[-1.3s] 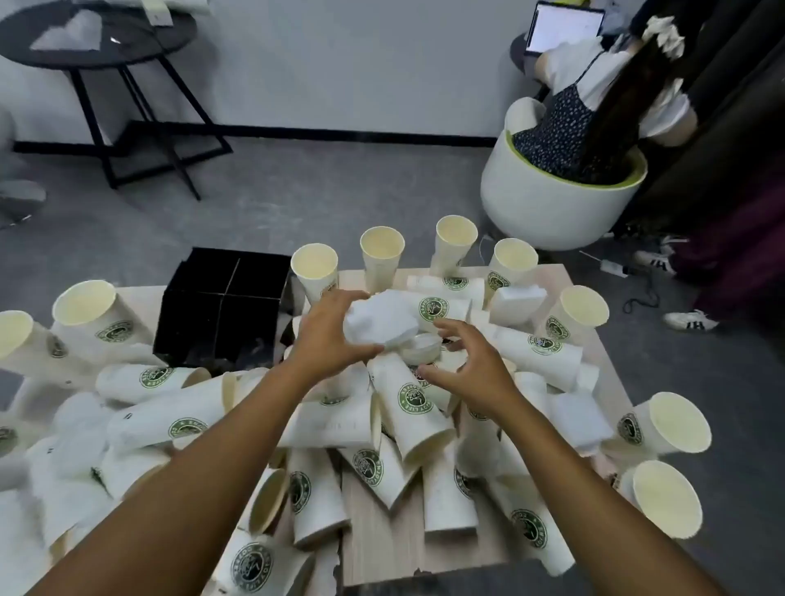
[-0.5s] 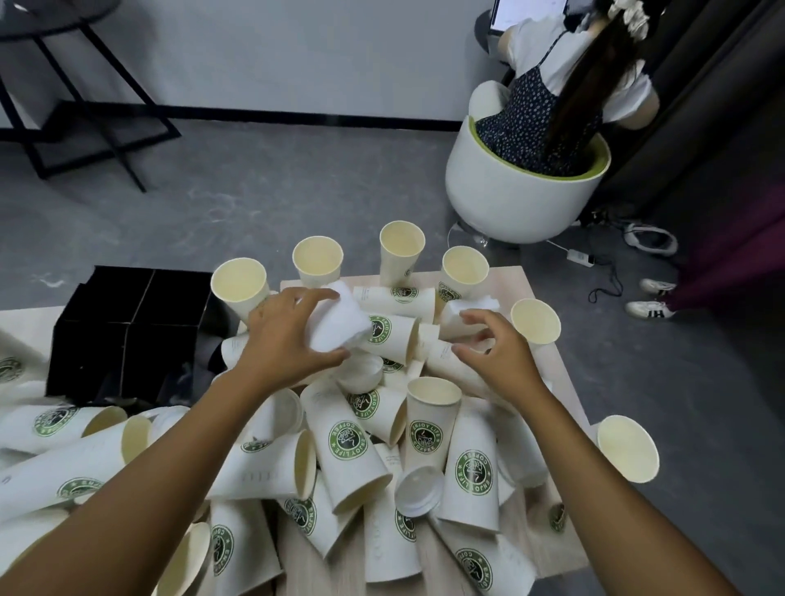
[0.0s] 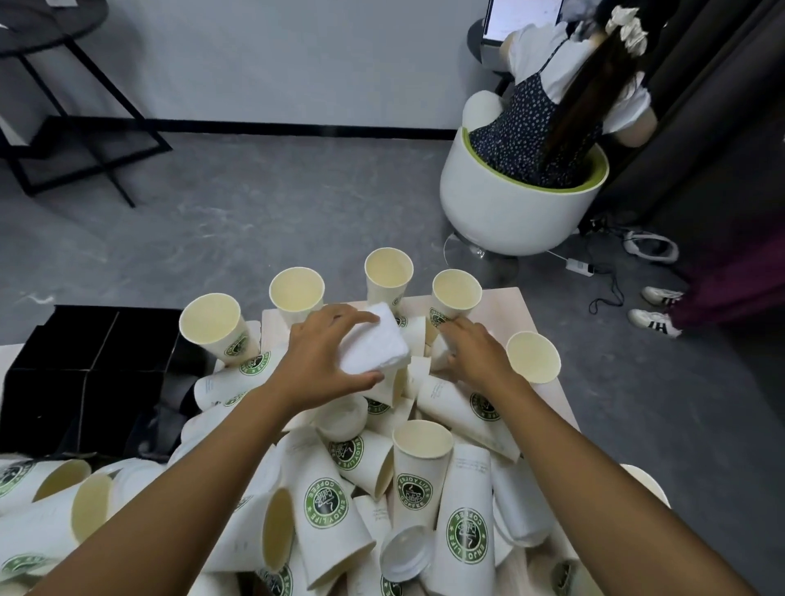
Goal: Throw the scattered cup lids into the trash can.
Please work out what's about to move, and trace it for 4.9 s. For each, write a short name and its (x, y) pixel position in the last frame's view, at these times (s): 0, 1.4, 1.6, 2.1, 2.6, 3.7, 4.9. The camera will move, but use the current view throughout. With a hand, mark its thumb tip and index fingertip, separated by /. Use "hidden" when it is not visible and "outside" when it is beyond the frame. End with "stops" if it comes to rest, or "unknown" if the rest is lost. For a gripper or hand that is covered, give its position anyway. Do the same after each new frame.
white foam block: (374, 343) outside hidden hidden outside hidden hidden
white foam slab: (444, 350) outside outside outside outside hidden hidden
left hand: (381, 375)/(374, 319) outside unknown
right hand: (453, 361)/(442, 335) outside outside outside outside outside outside

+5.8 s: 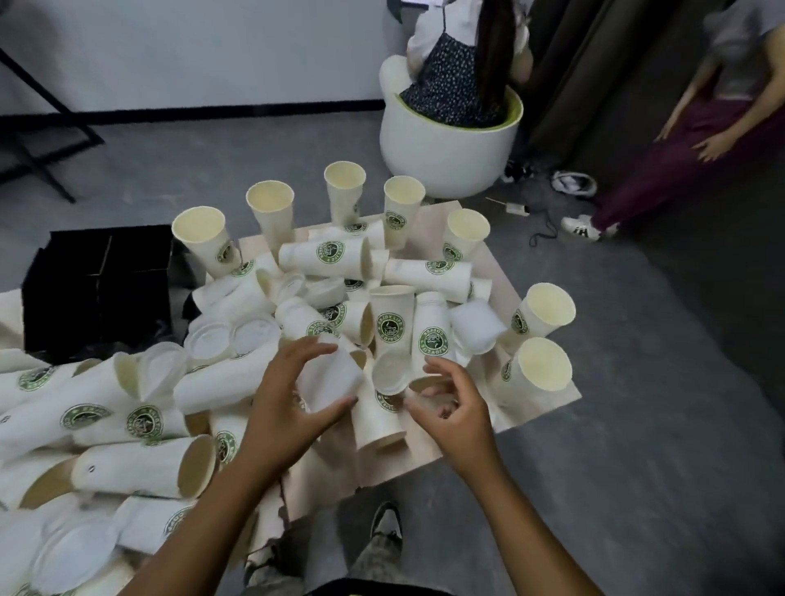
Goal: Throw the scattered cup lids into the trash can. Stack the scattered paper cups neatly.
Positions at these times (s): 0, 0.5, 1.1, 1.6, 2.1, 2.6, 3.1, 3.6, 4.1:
small white foam square: (329, 380) (420, 313) (411, 308) (244, 368) outside outside outside hidden hidden
small white foam square: (476, 326) (473, 320) (471, 308) (317, 329) outside outside outside outside hidden
left hand: (354, 400)/(337, 351) (444, 331)/(428, 290) (433, 327)/(420, 284) (276, 378)/(243, 341) outside outside outside outside outside
right hand: (404, 402)/(425, 362) (463, 333)/(488, 305) (461, 325)/(493, 298) (318, 361)/(329, 319) outside outside outside outside outside

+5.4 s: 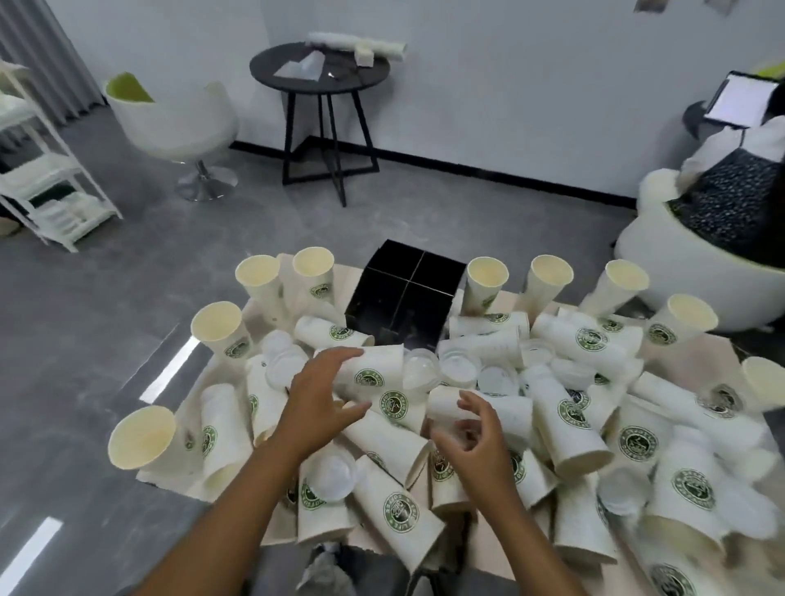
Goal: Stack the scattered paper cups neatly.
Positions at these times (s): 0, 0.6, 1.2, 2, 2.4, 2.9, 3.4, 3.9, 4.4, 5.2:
white paper cup with green logo: (368, 372) (382, 360) (389, 358) (378, 362) (378, 351) (391, 348) (391, 328) (375, 345) (448, 381) (462, 384)
white paper cup with green logo: (481, 412) (481, 412) (480, 410) (411, 305) (414, 343) (443, 332) (447, 289) (401, 334) (468, 379) (470, 377)
white paper cup with green logo: (564, 418) (564, 418) (564, 418) (564, 418) (564, 418) (564, 418) (564, 418) (564, 418) (564, 418) (603, 408)
left hand: (369, 405)/(363, 355) (401, 390)/(404, 340) (390, 392)/(390, 332) (387, 365)/(380, 307) (384, 398)/(383, 341) (402, 372)/(394, 327) (396, 359)/(395, 302) (394, 375)/(389, 301) (456, 418)/(465, 347) (468, 414)/(471, 348)
right hand: (431, 434)/(455, 394) (504, 438)/(540, 426) (523, 423)/(524, 421) (424, 323)/(429, 322) (424, 352)/(427, 351) (460, 343)/(462, 341) (478, 305)/(482, 306) (406, 353)/(411, 339) (515, 419)/(538, 404) (587, 418)/(656, 392)

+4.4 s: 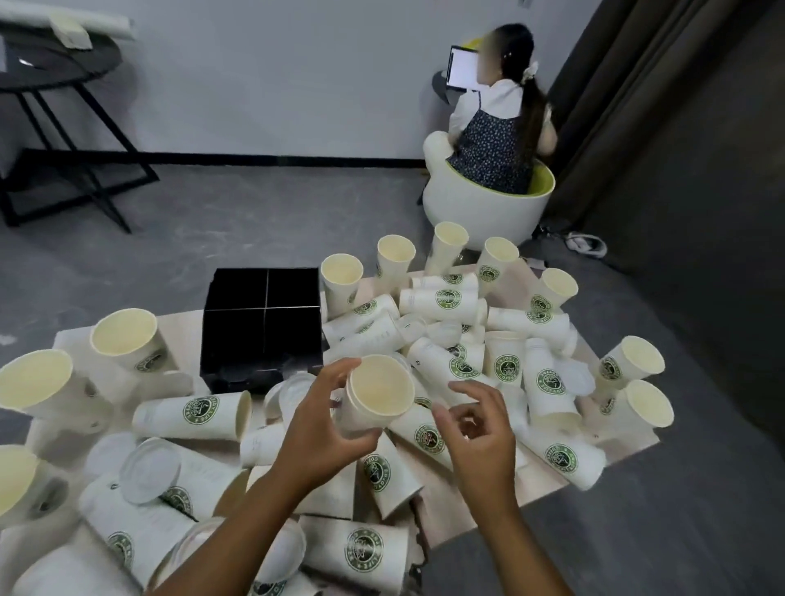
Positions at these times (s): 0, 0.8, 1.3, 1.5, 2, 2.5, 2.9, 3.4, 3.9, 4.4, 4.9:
white paper cup with green logo: (362, 407) (371, 399) (335, 399) (322, 416) (257, 446) (276, 471) (301, 470) (283, 461) (264, 454) (218, 567) outside
white paper cup with green logo: (375, 391) (376, 384) (343, 387) (331, 403) (263, 429) (283, 455) (306, 455) (291, 445) (276, 435) (218, 539) outside
white paper cup with green logo: (451, 372) (488, 362) (380, 356) (344, 383) (267, 411) (289, 434) (313, 436) (299, 426) (284, 421) (218, 523) outside
white paper cup with green logo: (356, 551) (356, 551) (356, 551) (356, 551) (356, 551) (351, 551) (354, 549) (405, 441) (317, 401) (222, 492) outside
left hand: (381, 435)/(364, 365) (387, 423)/(367, 360) (368, 415)/(334, 343) (355, 425)/(318, 353) (287, 461)/(229, 396) (302, 488)/(253, 418) (322, 492)/(284, 418) (307, 485)/(270, 409) (296, 470)/(259, 396) (272, 552)/(156, 517) outside
right hand: (433, 409)/(448, 389) (483, 377)/(518, 333) (380, 391)/(386, 310) (329, 423)/(339, 339) (357, 499)/(357, 439) outside/(388, 524) outside/(394, 532) (425, 465)/(453, 398) (306, 442)/(317, 351) (251, 551)/(222, 439) outside/(204, 589)

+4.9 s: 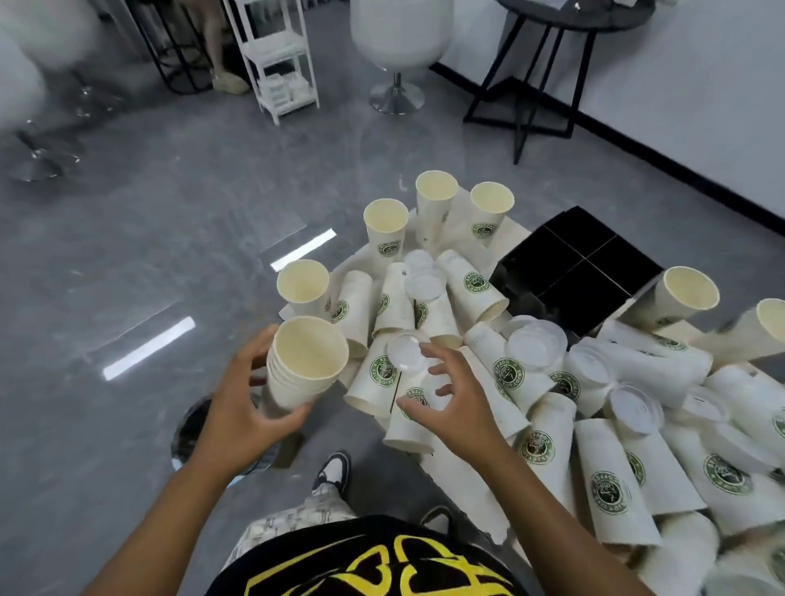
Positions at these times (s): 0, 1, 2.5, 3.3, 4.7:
white paper cup with green logo: (288, 383) (309, 393) (297, 375) (278, 390) (416, 420)
white paper cup with green logo: (294, 372) (318, 390) (304, 372) (286, 385) (423, 420)
white paper cup with green logo: (300, 362) (327, 387) (311, 370) (293, 382) (429, 421)
white paper cup with green logo: (308, 350) (337, 383) (317, 365) (300, 377) (434, 421)
white paper cup with green logo: (415, 412) (416, 430) (324, 360) (310, 373) (440, 422)
white paper cup with green logo: (378, 375) (378, 375) (378, 375) (381, 373) (446, 422)
left hand: (314, 416)/(282, 335) (316, 425)/(332, 359) (311, 405)/(311, 327) (288, 417)/(295, 348) (421, 459)/(439, 392)
right hand: (400, 400)/(419, 349) (393, 464)/(441, 451) (291, 371)/(340, 329) (351, 397)/(397, 394) (400, 435)/(473, 389)

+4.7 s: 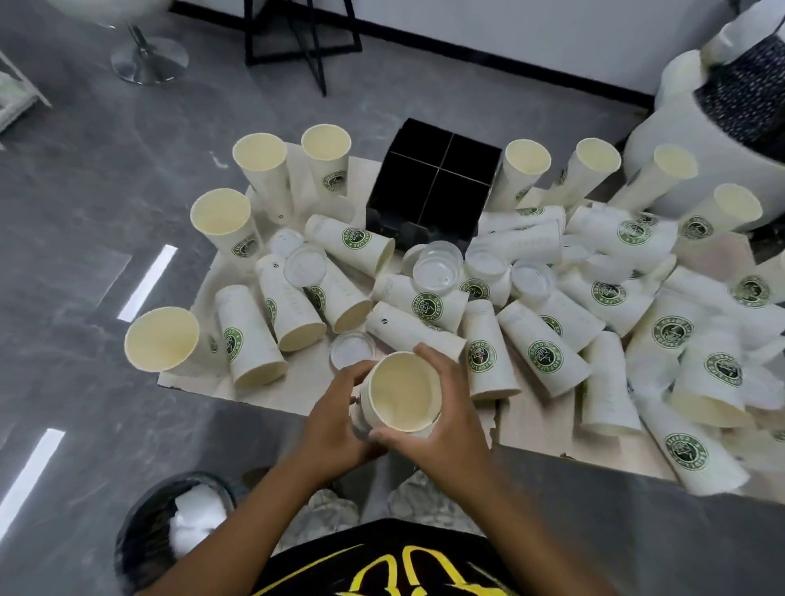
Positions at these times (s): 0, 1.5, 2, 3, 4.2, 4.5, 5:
white paper cup with green logo: (374, 406) (361, 382) (361, 372) stops
white paper cup with green logo: (380, 402) (361, 379) (362, 372) stops
white paper cup with green logo: (386, 398) (362, 377) stops
white paper cup with green logo: (391, 396) (363, 376) stops
white paper cup with green logo: (396, 393) (364, 373) stops
white paper cup with green logo: (404, 392) (363, 371) stops
white paper cup with green logo: (487, 351) (487, 351) (489, 359) (457, 362) (362, 373) stops
white paper cup with green logo: (415, 333) (415, 333) (415, 333) (415, 333) (415, 333) (417, 338) (470, 287)
left hand: (398, 437)/(381, 367) (355, 408)/(341, 342) (391, 353)/(392, 297) (355, 386)/(351, 285) (399, 301)/(408, 262) (410, 304)/(419, 271) (447, 316)/(461, 246)
right hand: (370, 436)/(412, 349) (359, 410)/(377, 337) (469, 399)/(518, 379) (463, 394)/(516, 301) (460, 338)/(476, 327) (448, 360)/(458, 359) (478, 307)/(484, 304)

